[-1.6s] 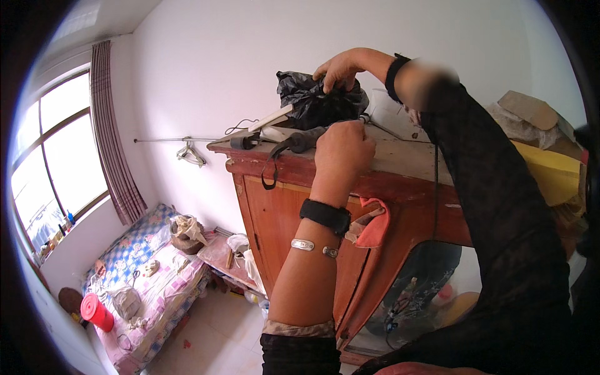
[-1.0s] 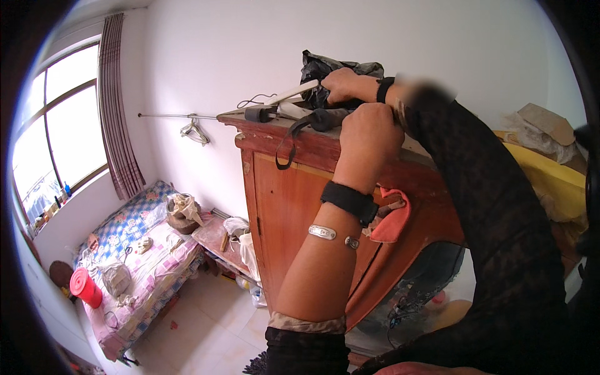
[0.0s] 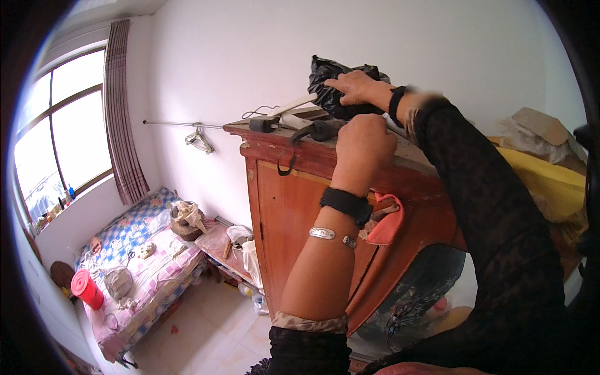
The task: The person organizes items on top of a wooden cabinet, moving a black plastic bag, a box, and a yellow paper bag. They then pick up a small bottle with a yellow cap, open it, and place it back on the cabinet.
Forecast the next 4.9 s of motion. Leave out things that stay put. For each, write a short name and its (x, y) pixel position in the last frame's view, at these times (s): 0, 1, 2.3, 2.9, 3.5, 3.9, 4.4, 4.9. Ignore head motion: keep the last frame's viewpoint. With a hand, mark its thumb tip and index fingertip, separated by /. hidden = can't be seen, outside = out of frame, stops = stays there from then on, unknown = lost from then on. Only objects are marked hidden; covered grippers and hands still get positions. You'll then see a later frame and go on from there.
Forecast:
right hand: (344, 100)/(325, 84) (428, 115)/(422, 101) (425, 136)/(413, 121) (439, 113)/(444, 104) (397, 89)/(408, 95) (452, 115)/(457, 108) (461, 125)/(456, 109) (460, 132)/(472, 131)

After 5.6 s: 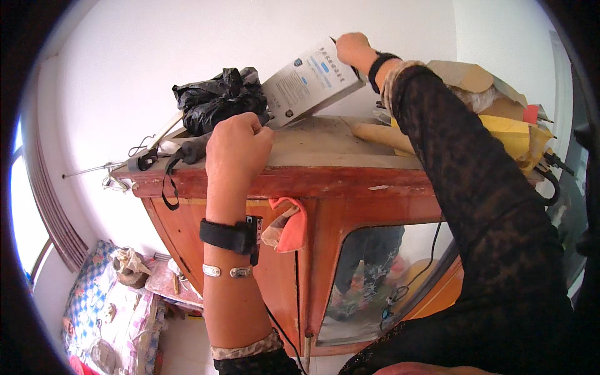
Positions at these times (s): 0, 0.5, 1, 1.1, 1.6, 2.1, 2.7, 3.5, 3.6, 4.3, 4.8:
left hand: (262, 131)/(256, 137) (264, 131)/(256, 137) (261, 131)/(255, 137) (261, 130)/(253, 136) (261, 130)/(251, 135) (258, 130)/(246, 137) (252, 132)/(240, 143) stops
right hand: (347, 51)/(348, 50) (330, 32)/(333, 35) (320, 37)/(320, 36) (324, 40)/(328, 42) (312, 23)/(313, 26) (295, 47)/(292, 32) (507, 41)/(499, 31) (493, 210)/(497, 189) (487, 208)/(492, 187) (501, 179)/(507, 171) (502, 180)/(505, 172)

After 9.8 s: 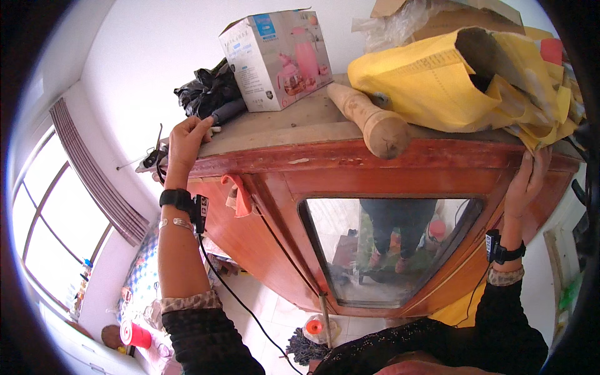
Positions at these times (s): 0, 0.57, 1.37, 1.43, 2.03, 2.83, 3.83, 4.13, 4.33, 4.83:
white and pink product box: (276, 61) (276, 61) (276, 61) (276, 61) (279, 57) (289, 54) stops
left hand: (210, 119)/(205, 136) (210, 118)/(207, 134) (218, 93)/(217, 84) (223, 87)/(221, 79) (256, 92)/(269, 79) (292, 71)/(294, 59) (214, 118)/(211, 111) (217, 119)/(214, 113) (219, 121)/(216, 115) (213, 124)/(210, 113)
right hand: (528, 153)/(534, 139) (528, 152)/(532, 139) (521, 153)/(523, 139) (520, 152)/(523, 139) (513, 157)/(516, 145) (514, 158)/(522, 143) (524, 159)/(536, 142) (521, 159)/(533, 140) (519, 158)/(531, 140) (509, 162)/(522, 140)

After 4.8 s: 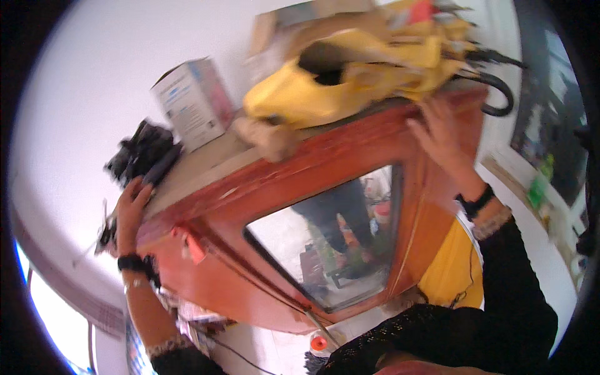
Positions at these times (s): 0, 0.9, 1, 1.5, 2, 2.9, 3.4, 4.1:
folded yellow, red and grey umbrella: (422, 21) (422, 21) (422, 21) (425, 19) (421, 8) (424, 11) (418, 19) (415, 2)
right hand: (413, 121)/(419, 98) (492, 66)/(494, 48) (494, 71)/(497, 52) (487, 61)/(488, 48) (488, 45)/(491, 28) (485, 53)/(489, 37) (472, 61)/(477, 51) (484, 38)/(485, 26)

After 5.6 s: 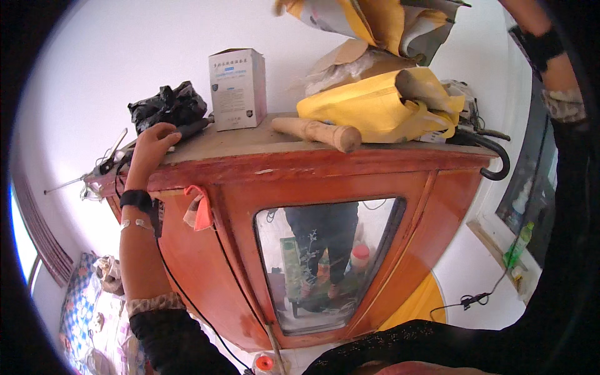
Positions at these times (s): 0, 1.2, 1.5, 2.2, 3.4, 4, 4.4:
folded yellow, red and grey umbrella: (375, 21) (261, 83) stops
black umbrella with hooked handle: (459, 138) (459, 138) (459, 138) (432, 119) (427, 76) (426, 27) (335, 4)
left hand: (176, 135)/(174, 131) (176, 131)/(173, 123) (170, 133)/(171, 128) (225, 65)/(219, 26) (377, 163)/(383, 112) (413, 159)/(421, 77) (417, 274)/(466, 201)
right hand: outside (233, 280)/(215, 268) (382, 257)/(380, 249) (477, 150)/(471, 138) (515, 119)/(507, 110) (534, 52)/(527, 42) outside

